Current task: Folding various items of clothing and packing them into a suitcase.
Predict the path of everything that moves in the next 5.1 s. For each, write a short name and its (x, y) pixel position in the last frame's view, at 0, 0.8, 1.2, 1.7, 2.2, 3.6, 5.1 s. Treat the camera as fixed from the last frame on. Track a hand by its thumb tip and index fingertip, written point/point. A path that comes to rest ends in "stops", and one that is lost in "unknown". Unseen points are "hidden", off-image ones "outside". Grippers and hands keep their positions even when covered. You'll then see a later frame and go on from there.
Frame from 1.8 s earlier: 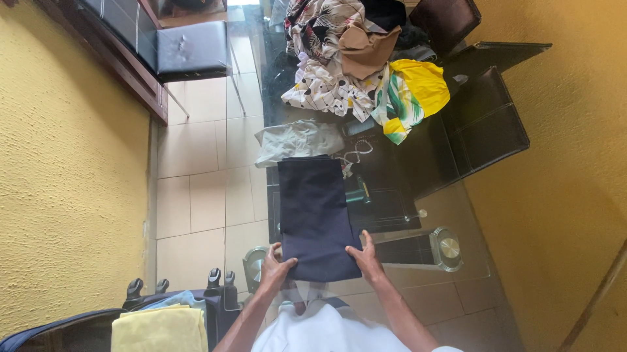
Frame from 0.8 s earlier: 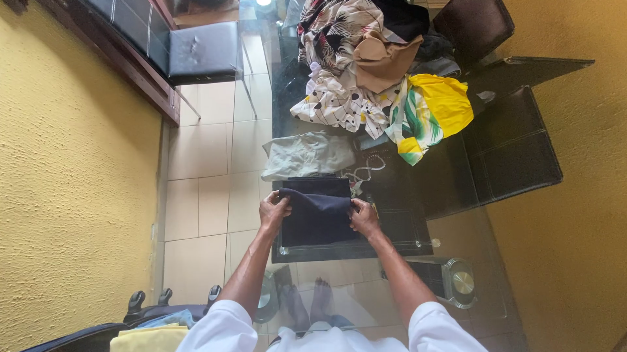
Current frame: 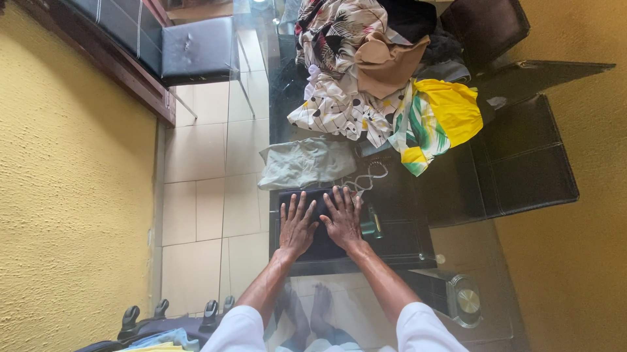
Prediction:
dark navy garment: (315, 225) (310, 230) (309, 237) (305, 253) (272, 302) outside outside
left hand: (316, 223)/(313, 201) (297, 234)/(284, 220) (301, 258)/(290, 240) (289, 243)/(270, 234) (256, 286)/(255, 269) outside outside
right hand: (320, 217)/(325, 194) (320, 213)/(328, 190) (328, 216)/(342, 203) (324, 239)/(338, 238) (303, 257)/(319, 238) outside outside

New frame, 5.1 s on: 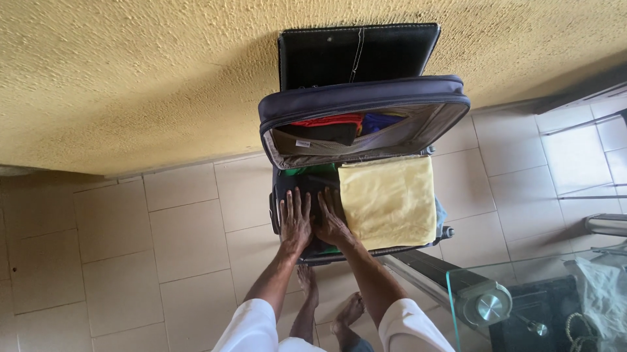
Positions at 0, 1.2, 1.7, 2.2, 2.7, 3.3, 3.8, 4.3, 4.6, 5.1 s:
dark navy garment: (310, 210) (339, 266) hidden hidden hidden hidden hidden hidden hidden hidden
left hand: (307, 217)/(307, 193) (505, 334)/(531, 322) outside outside outside outside outside outside outside outside
right hand: (313, 217)/(320, 191) (518, 349)/(541, 341) outside outside outside outside outside unknown

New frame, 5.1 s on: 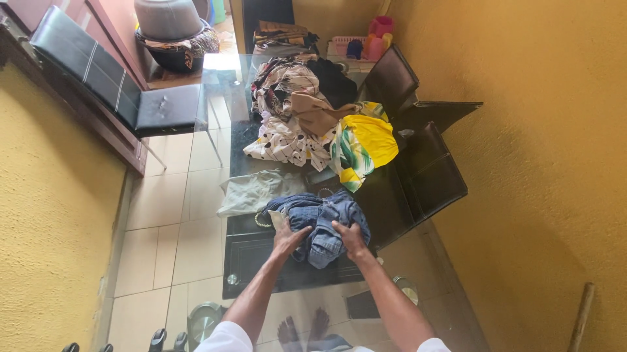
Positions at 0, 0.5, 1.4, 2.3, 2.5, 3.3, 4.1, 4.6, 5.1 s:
ripped blue denim shorts: (319, 223) (323, 240) (323, 264) (313, 285) (319, 289) (314, 242) (310, 267) (312, 256) (314, 266)
left hand: (311, 229)/(288, 216) (296, 233)/(297, 234) (297, 278)/(306, 258) (313, 261)/(320, 247) (324, 281)/(318, 257) (232, 239)/(232, 238) (227, 264)/(212, 245) (231, 249)/(218, 219) (209, 254)/(201, 226)
right hand: (331, 222)/(335, 213) (360, 240)/(382, 222) (371, 256)/(362, 247) (326, 307)/(323, 258) (323, 277)/(321, 257) (410, 240)/(424, 236) (399, 252)/(395, 239) (401, 235)/(398, 226) (410, 234)/(418, 226)

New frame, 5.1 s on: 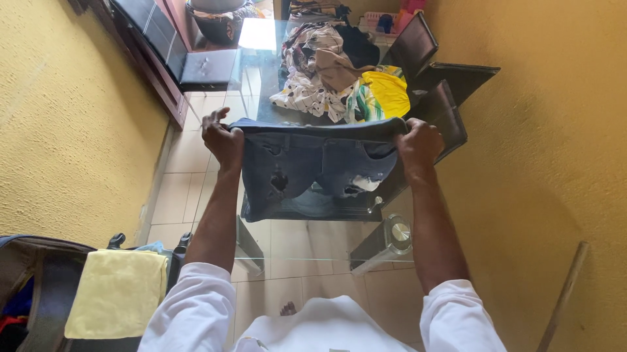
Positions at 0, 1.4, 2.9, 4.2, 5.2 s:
ripped blue denim shorts: (315, 168) (314, 200) (313, 181) (310, 180) (287, 185)
left hand: (229, 133)/(225, 109) (253, 153)/(248, 150) (294, 228)/(283, 205) (392, 226)/(380, 209) (298, 211)/(298, 204)
right hand: (399, 129)/(406, 125) (365, 150)/(367, 147) (327, 214)/(343, 196) (357, 176)/(356, 168) (306, 133)/(312, 128)

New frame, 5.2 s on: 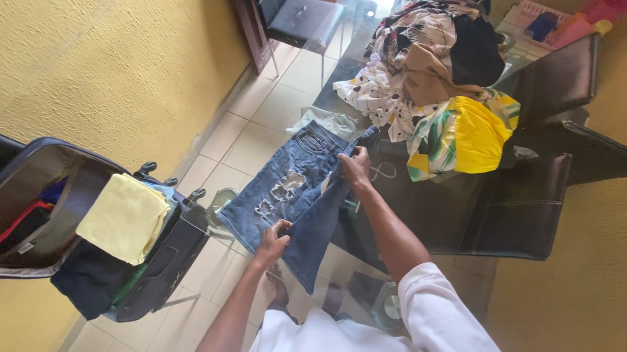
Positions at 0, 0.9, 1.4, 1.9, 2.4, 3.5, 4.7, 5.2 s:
ripped blue denim shorts: (294, 200) (271, 183) (273, 180) (281, 199) (287, 205) (285, 185) (303, 163) (296, 162)
left hand: (286, 237)/(292, 229) (217, 200)/(218, 195) (239, 216)/(240, 193) (247, 244)/(248, 219) (234, 271)/(247, 245) (247, 212)/(250, 212) (286, 126)/(281, 133) (293, 156)/(293, 134)
right hand: (339, 154)/(352, 149) (272, 169)/(286, 153) (264, 183)/(283, 165) (260, 247)/(269, 227) (263, 275)/(281, 252) (299, 232)/(301, 226) (331, 133)/(340, 136) (300, 152)/(310, 136)

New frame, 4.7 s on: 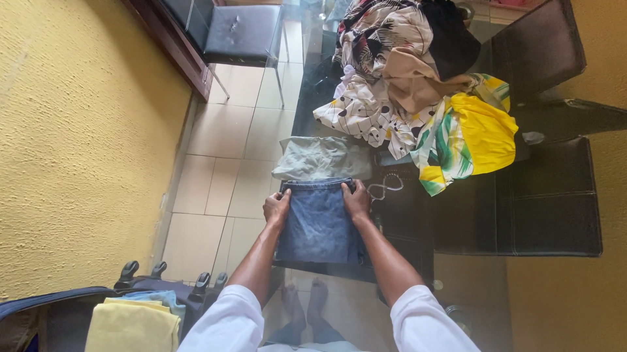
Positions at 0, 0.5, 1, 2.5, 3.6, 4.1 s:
ripped blue denim shorts: (319, 221) (317, 229) (318, 226) (271, 307) outside outside
left hand: (289, 189)/(284, 197) (314, 225)/(304, 200) (310, 226)/(304, 233) (253, 340)/(252, 310) outside outside
right hand: (342, 182)/(350, 180) (319, 218)/(323, 195) (315, 212)/(319, 185) (289, 276)/(291, 271) outside outside

